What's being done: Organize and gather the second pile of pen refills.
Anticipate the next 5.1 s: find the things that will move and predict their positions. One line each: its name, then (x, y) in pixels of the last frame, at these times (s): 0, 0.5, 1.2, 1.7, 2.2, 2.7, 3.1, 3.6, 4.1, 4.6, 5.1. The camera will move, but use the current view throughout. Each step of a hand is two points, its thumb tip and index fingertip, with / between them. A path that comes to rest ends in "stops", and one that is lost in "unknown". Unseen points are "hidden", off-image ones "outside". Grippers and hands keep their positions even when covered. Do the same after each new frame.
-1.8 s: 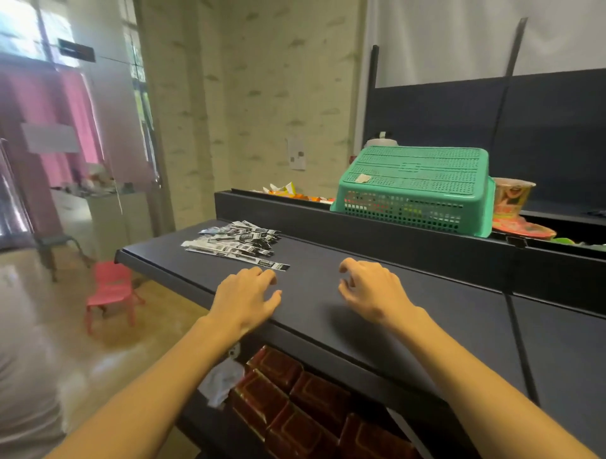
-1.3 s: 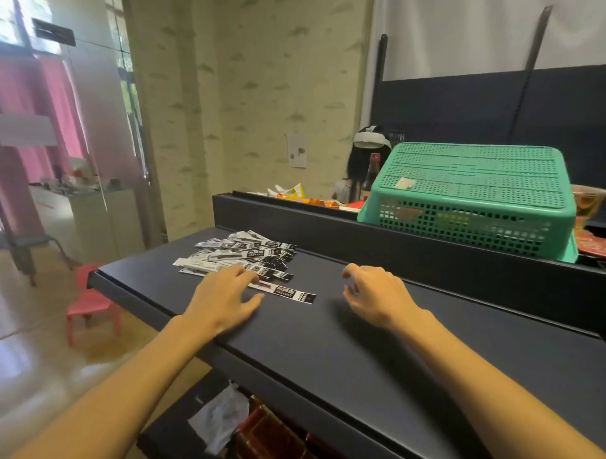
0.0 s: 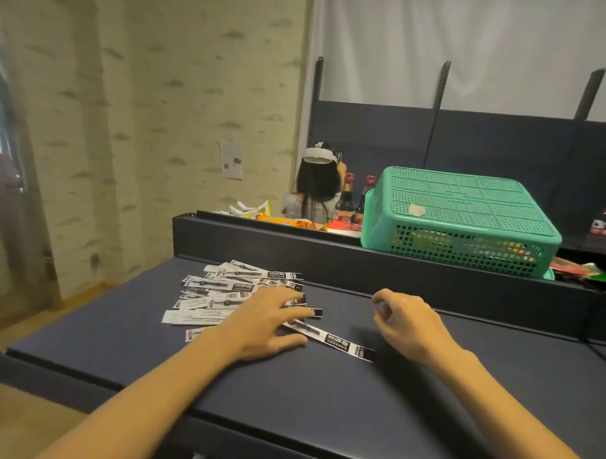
bunch of packaged pen refills: (248, 308) (242, 308) (248, 313) (257, 307) (252, 297) (255, 296) (253, 299) (260, 285) (277, 290) (344, 294) (442, 340)
left hand: (306, 338)/(312, 313) (315, 325)/(313, 326) (251, 332)/(251, 289) (260, 323)/(259, 283) (254, 306)/(259, 286) (243, 302)/(258, 283) (244, 303)/(255, 281) (247, 291)/(251, 283) (269, 295)/(271, 283) (323, 304)/(332, 287) (386, 339)/(409, 328)
right hand: (374, 309)/(371, 298) (369, 306)/(366, 297) (346, 304)/(343, 298) (353, 300)/(351, 296) (349, 302)/(348, 300) (357, 312)/(355, 310) (353, 308)/(351, 307) (362, 306)/(359, 303) (392, 321)/(390, 319) (458, 331)/(456, 324) (577, 395)/(576, 383)

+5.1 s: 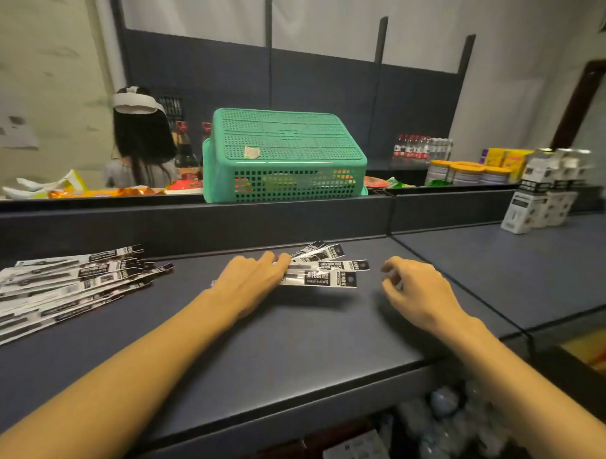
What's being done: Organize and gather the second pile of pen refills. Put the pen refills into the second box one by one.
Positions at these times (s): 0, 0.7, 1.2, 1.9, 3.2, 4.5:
bunch of packaged pen refills: (295, 271) (444, 279) (514, 262) (529, 251) (539, 257) (539, 257)
black and white refill box: (526, 197) (526, 197) (526, 197) (526, 197) (526, 197) (503, 203)
left hand: (247, 289)/(265, 270) (439, 275)/(435, 264) (511, 258)/(504, 248) (547, 262)/(519, 241) (546, 223)/(514, 207) (513, 224)/(500, 202)
right hand: (383, 276)/(382, 268) (567, 293)/(560, 286) outside (570, 224)/(563, 222) (569, 216)/(562, 214) (554, 236)/(540, 238)

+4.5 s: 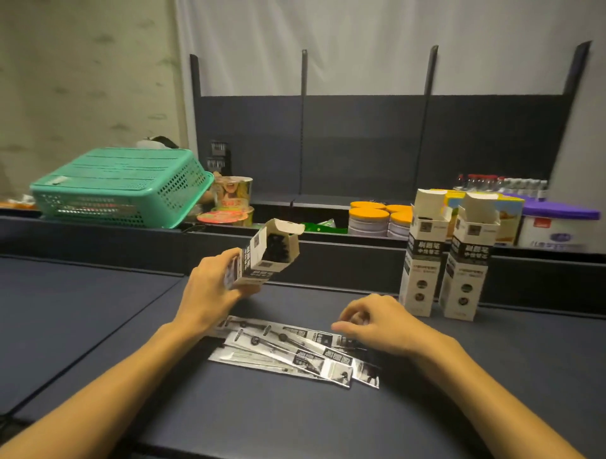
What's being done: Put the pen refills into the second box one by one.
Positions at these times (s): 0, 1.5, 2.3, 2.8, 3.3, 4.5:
black and white refill box: (262, 256) (262, 255) (273, 264) (280, 268) (281, 269) (285, 276)
packaged pen refill: (308, 336) (323, 279) (340, 230) (316, 246) (306, 261) hidden
left hand: (261, 287)/(248, 252) (260, 281)/(248, 248) (266, 285)/(256, 250) (269, 290)/(261, 252) (273, 291)/(267, 252) (275, 298)/(270, 256)
right hand: (330, 323)/(337, 323) (337, 254)/(335, 255) (352, 230)/(339, 225) (317, 247)/(314, 241) (308, 269)/(306, 251) (300, 276)/(295, 272)

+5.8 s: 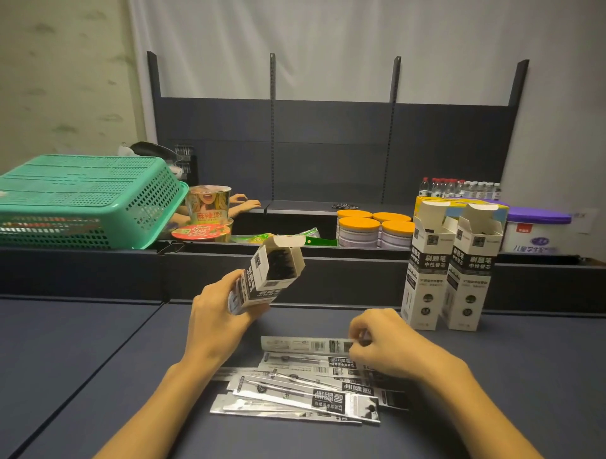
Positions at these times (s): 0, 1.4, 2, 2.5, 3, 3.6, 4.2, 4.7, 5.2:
black and white refill box: (266, 274) (263, 283) (266, 284) (268, 286) (266, 285) (278, 293) stops
packaged pen refill: (317, 345) (353, 261) (345, 265) (347, 264) (343, 265) (333, 271) (316, 284) (308, 283) hidden
left hand: (268, 306)/(248, 269) (269, 307)/(252, 271) (269, 310)/(253, 272) (270, 309)/(253, 272) (266, 308)/(249, 271) (267, 317)/(258, 274) stops
right hand: (351, 348)/(353, 352) (364, 261)/(357, 268) (358, 261)/(347, 268) (359, 258)/(349, 270) (352, 263)/(347, 270) (334, 272)/(333, 270) (308, 293)/(312, 285) (308, 297)/(307, 286) (298, 308)/(289, 297)

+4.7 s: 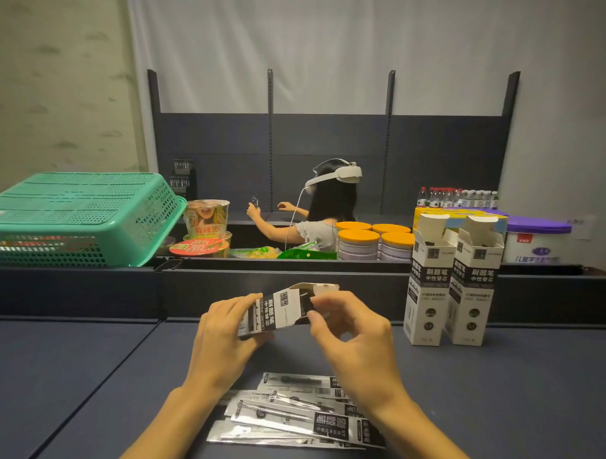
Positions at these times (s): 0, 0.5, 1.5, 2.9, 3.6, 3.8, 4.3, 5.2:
black and white refill box: (278, 310) (276, 313) (270, 299) (269, 306) (273, 303) (276, 308) (281, 312) (283, 317)
packaged pen refill: (308, 422) (308, 422) (303, 425) (357, 282) (353, 285) (339, 290) (324, 296) (311, 315)
right hand: (308, 316)/(306, 305) (298, 328)/(288, 316) (335, 444)/(347, 416) (376, 271)/(373, 279) (372, 275)/(366, 281) (357, 283)/(356, 285) (337, 292)/(335, 291) (305, 315)/(303, 315)

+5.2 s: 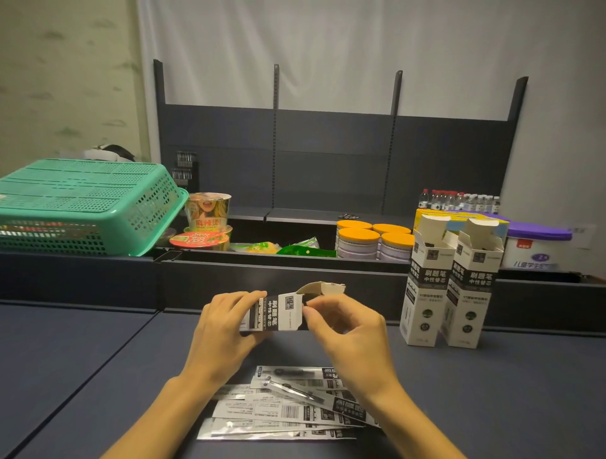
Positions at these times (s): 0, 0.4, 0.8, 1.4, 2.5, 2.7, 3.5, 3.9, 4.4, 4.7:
black and white refill box: (280, 312) (284, 315) (283, 315) (273, 300) (269, 294) (268, 293) (264, 299) stops
packaged pen refill: (327, 401) (327, 401) (327, 401) (327, 401) (320, 327) (337, 304) (352, 281) stops
left hand: (268, 338)/(261, 293) (267, 340)/(264, 293) (267, 340)/(263, 293) (263, 327)/(249, 288) (258, 323)/(246, 284) (262, 323)/(246, 284) stops
right hand: (303, 311)/(300, 310) (304, 314)/(302, 309) (304, 313)/(301, 307) (320, 344)/(325, 344) (334, 332)/(337, 305) (357, 299)/(361, 302) (364, 274)/(363, 278) stops

